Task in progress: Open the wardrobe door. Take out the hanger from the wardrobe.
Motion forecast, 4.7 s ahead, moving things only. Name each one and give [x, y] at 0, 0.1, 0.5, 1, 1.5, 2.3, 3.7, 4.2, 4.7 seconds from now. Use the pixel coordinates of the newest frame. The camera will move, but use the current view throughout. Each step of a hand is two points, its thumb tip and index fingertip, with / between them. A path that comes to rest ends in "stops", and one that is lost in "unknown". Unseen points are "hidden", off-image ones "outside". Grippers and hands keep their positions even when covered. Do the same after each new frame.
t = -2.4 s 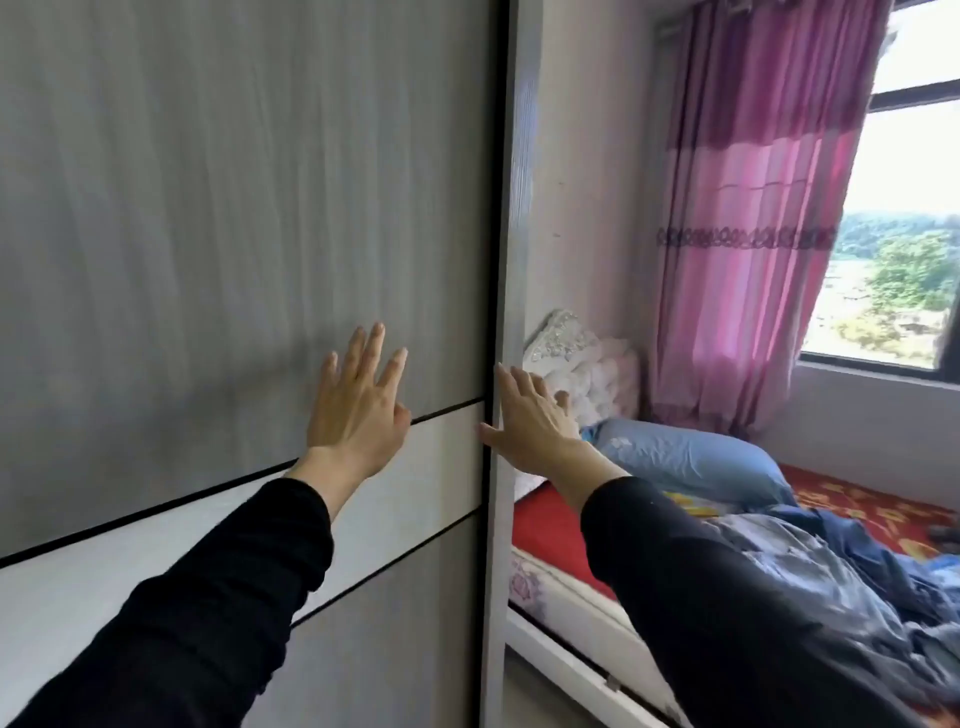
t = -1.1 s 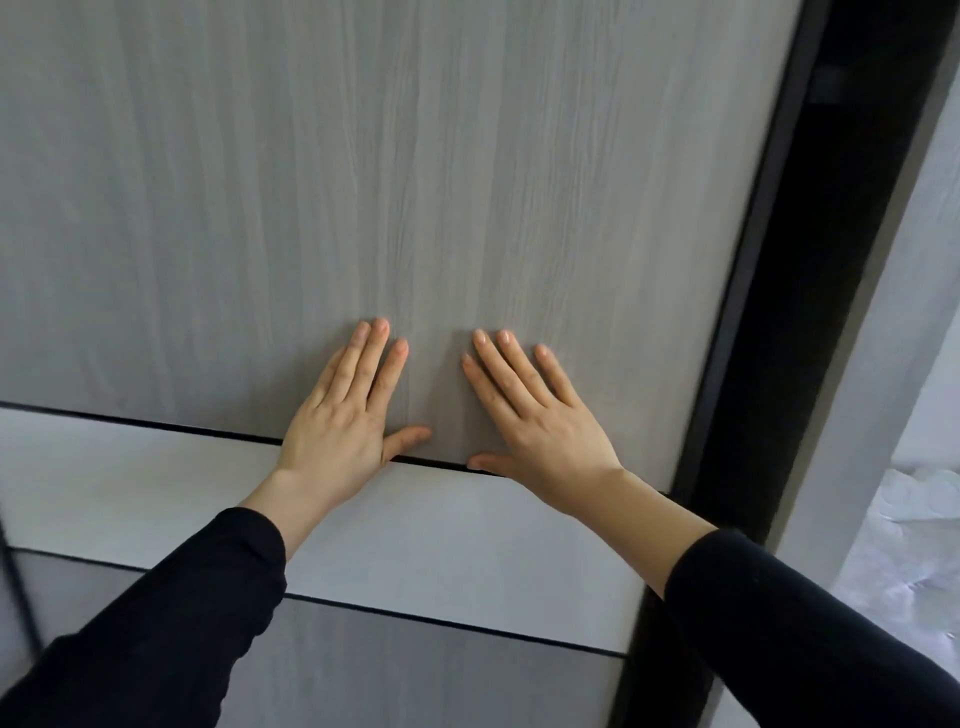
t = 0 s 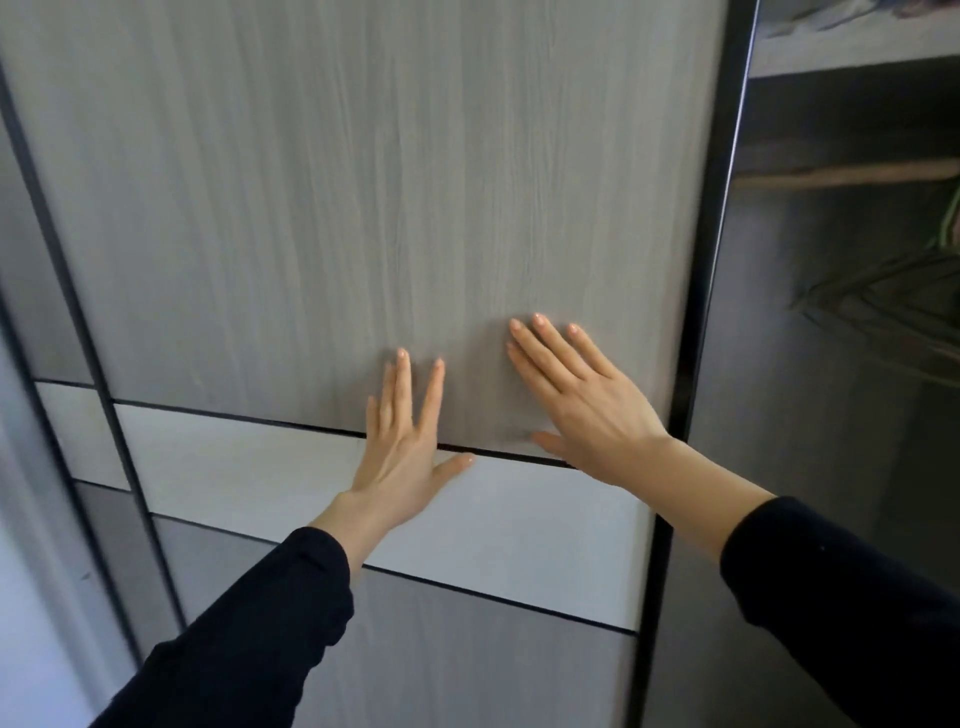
gray sliding wardrobe door with white stripe: [382, 315] [349, 313] [255, 314] [177, 306] [192, 302] hidden hidden hidden hidden
green wire hanger: hidden hidden hidden hidden hidden outside [943, 378] outside hidden
left hand: [476, 450]/[425, 361] [473, 459]/[409, 364] [382, 450]/[314, 359] [313, 431]/[243, 352] [375, 351]/[359, 297] [810, 263]/[811, 195] [808, 237]/[801, 169] outside unknown
right hand: [537, 431]/[518, 335] [516, 433]/[503, 336] [407, 416]/[389, 330] [354, 388]/[303, 327] [465, 345]/[439, 313] [926, 281]/[934, 263] [917, 287]/[948, 306] outside unknown

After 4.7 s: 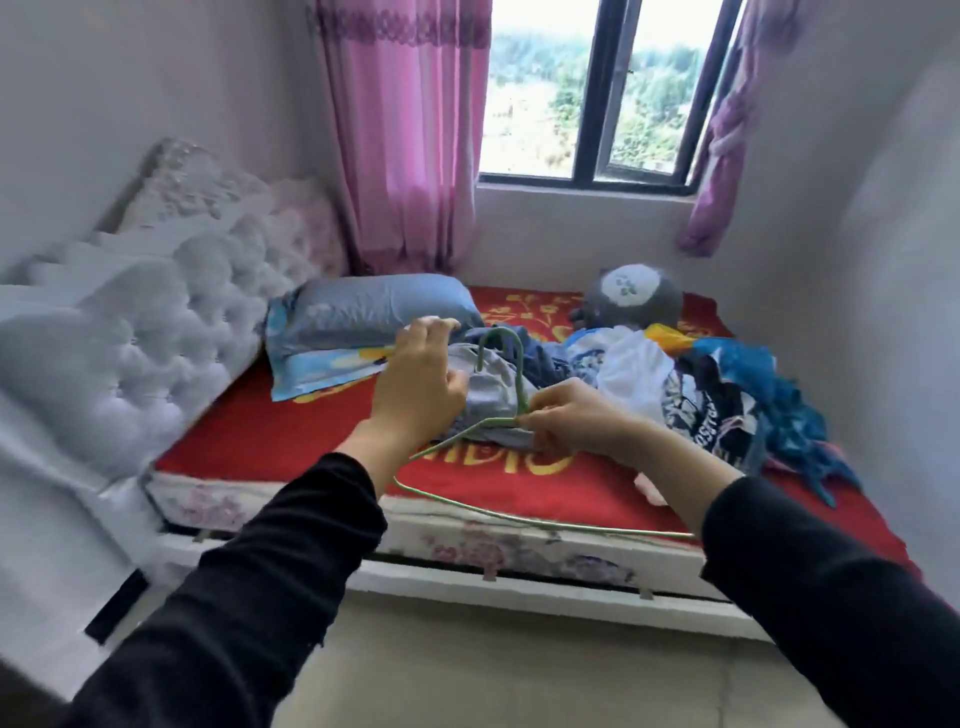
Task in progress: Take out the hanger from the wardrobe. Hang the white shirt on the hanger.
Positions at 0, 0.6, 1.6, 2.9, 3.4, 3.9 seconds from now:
green wire hanger: [522, 465] [679, 392] [684, 370] [708, 221] [694, 230] [689, 226]
white shirt: [630, 375] [630, 375] [636, 383] [657, 221] [658, 233] [656, 238]
left hand: [448, 370]/[450, 322] [613, 350]/[615, 333] [635, 393]/[638, 399] [649, 154]/[648, 167] [658, 145]/[658, 156] [637, 189]/[644, 159]
right hand: [519, 425]/[531, 441] [675, 366]/[686, 367] [685, 366]/[694, 372] [697, 174]/[698, 174] [683, 192]/[688, 190] [678, 183]/[673, 186]

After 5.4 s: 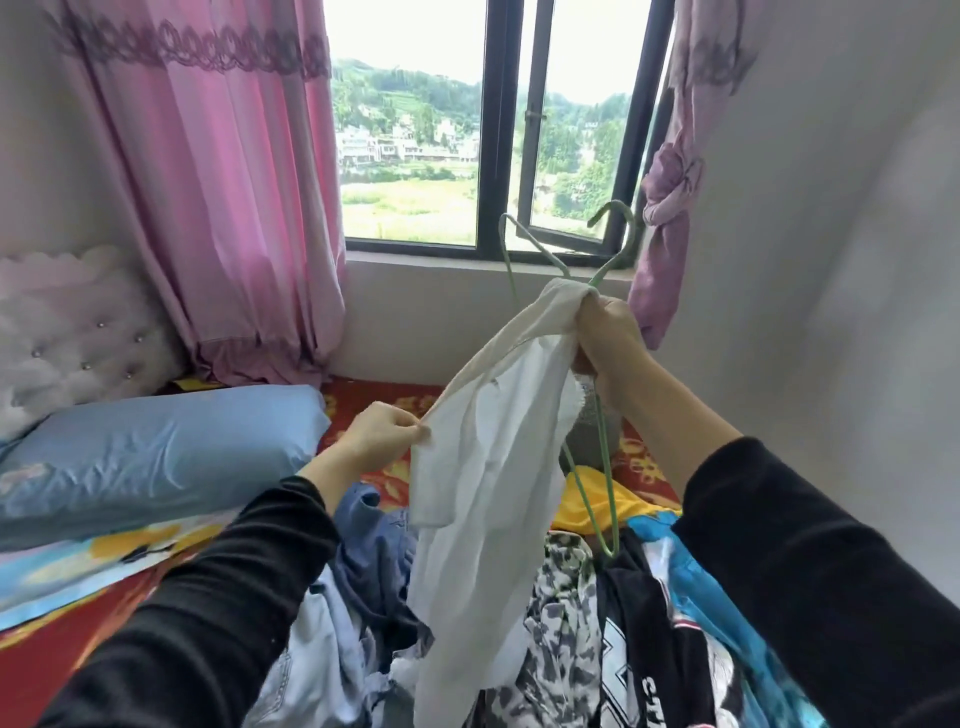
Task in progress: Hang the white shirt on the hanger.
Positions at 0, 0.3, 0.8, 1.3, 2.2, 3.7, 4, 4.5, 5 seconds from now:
green wire hanger: [582, 383] [653, 397] [678, 446] [622, 492] [524, 449] [427, 369] [461, 383] [469, 255] [441, 286]
white shirt: [487, 495] [516, 478] [521, 519] [488, 563] [489, 551] [441, 496] [445, 509] [461, 419] [422, 441]
left hand: [421, 435]/[419, 454] [445, 344]/[439, 378] [438, 330]/[435, 357] [436, 344]/[434, 355] [485, 364]/[502, 366] [385, 295]/[403, 283] [404, 311]/[419, 289] [405, 167]/[408, 139] [318, 251]/[330, 246]
right hand: [576, 292]/[566, 315] [641, 299]/[634, 316] [635, 386]/[644, 395] [637, 417]/[662, 453] [555, 393]/[526, 406] [575, 369]/[599, 375] [525, 344]/[510, 350] [539, 181]/[576, 222] [474, 233]/[469, 212]

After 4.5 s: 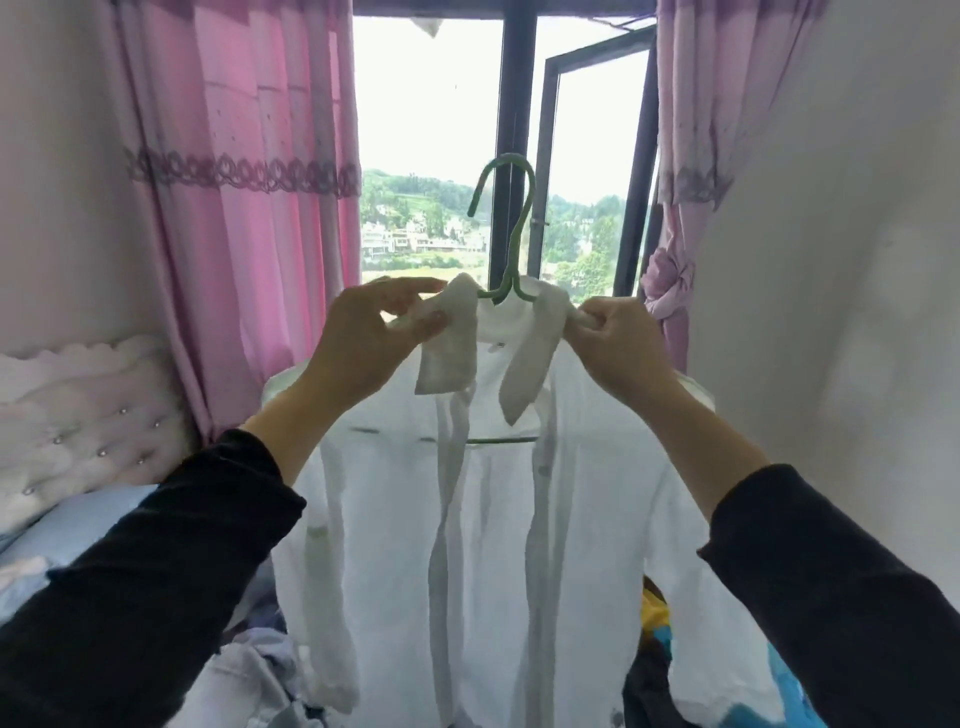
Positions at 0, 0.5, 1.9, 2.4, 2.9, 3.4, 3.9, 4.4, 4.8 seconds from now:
green wire hanger: [495, 375] [473, 403] hidden hidden hidden hidden hidden hidden hidden
white shirt: [487, 533] [456, 554] hidden hidden hidden hidden hidden hidden hidden
left hand: [442, 304]/[444, 280] [359, 370]/[369, 365] unknown
right hand: [556, 311]/[591, 348] [501, 359]/[496, 339] unknown

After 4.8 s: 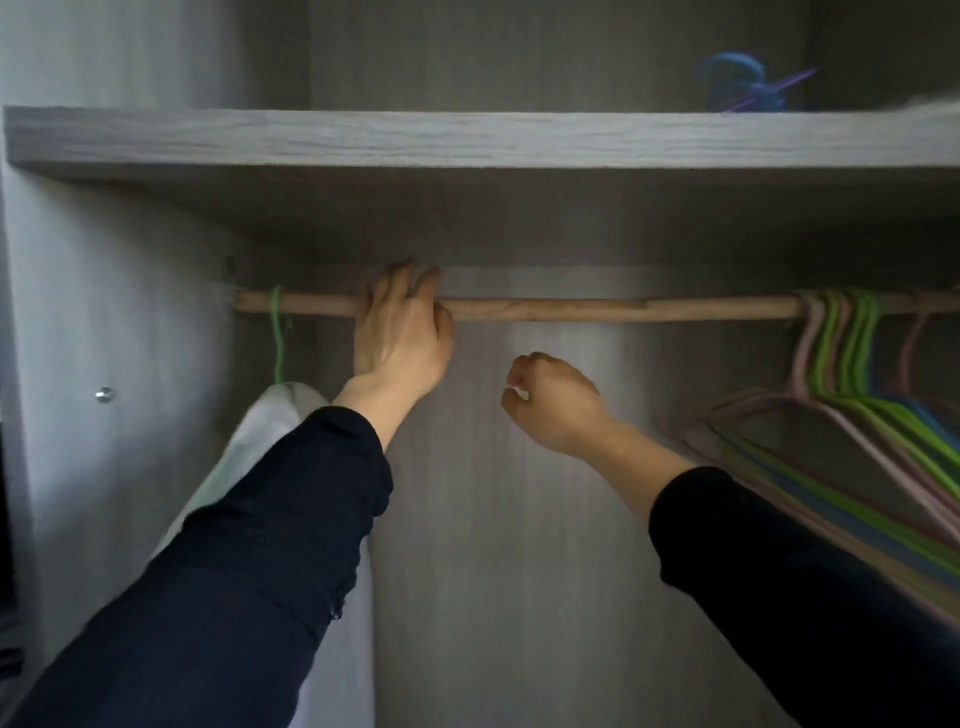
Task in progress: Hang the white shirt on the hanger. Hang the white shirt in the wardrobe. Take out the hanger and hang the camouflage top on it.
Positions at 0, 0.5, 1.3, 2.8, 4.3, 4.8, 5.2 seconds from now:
pink wire hanger: [818, 473] [818, 473] [759, 478] hidden hidden hidden hidden
left hand: [432, 304]/[430, 268] [602, 310]/[598, 293] [595, 322]/[598, 284] unknown
right hand: [508, 386]/[515, 385] [776, 398]/[796, 359] [725, 385]/[725, 396] unknown

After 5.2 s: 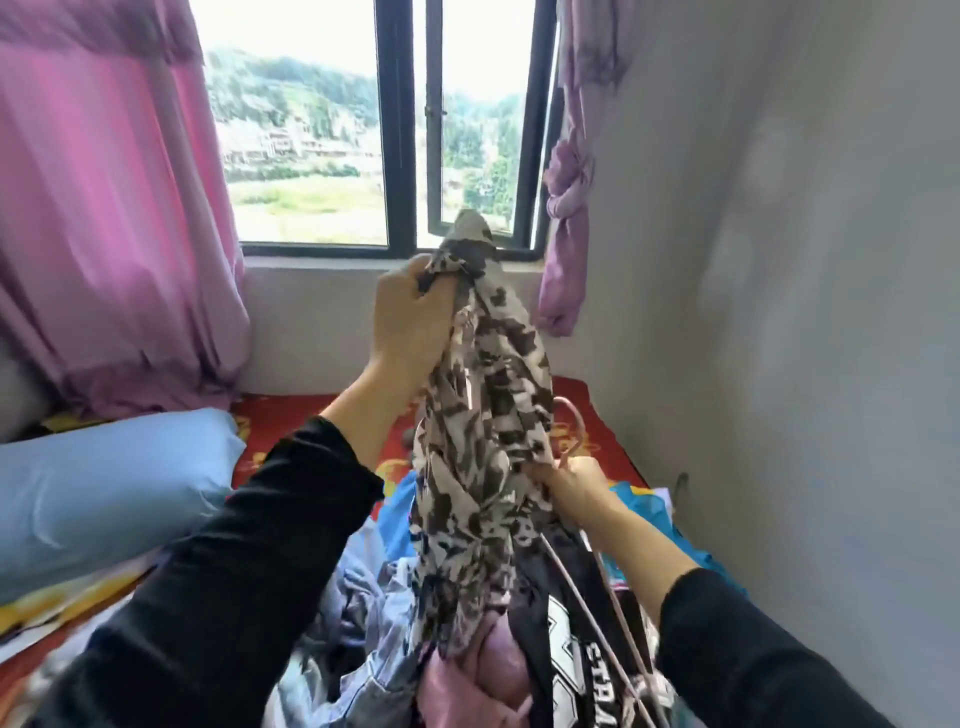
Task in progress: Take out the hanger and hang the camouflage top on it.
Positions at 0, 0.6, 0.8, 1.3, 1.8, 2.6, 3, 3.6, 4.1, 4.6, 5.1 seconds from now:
pink wire hanger: [578, 563] [615, 181] [612, 152] [622, 334] [608, 404] [526, 441] [518, 445] [473, 454] [384, 407] [346, 399] [354, 439]
camouflage top: [477, 450] [442, 384] [454, 380] [489, 475] [420, 546] [479, 539] [454, 559] [427, 583] [410, 556] [406, 543] [423, 558]
left hand: [450, 278]/[463, 298] [320, 159]/[319, 171] [302, 162]/[300, 154] [412, 300]/[398, 305] [392, 332]/[383, 344] [463, 350]/[449, 372] [461, 390]/[486, 375] [420, 376]/[452, 372] [320, 349]/[348, 338] [294, 344]/[305, 340] [374, 376]/[368, 394]
right hand: [526, 465]/[542, 486] [595, 114]/[605, 139] [599, 132]/[599, 143] [588, 290]/[595, 298] [590, 338]/[588, 374] [500, 375]/[497, 395] [511, 389]/[499, 406] [448, 536]/[481, 537] [540, 460]/[533, 454] [550, 434]/[534, 436] [570, 427]/[564, 417]

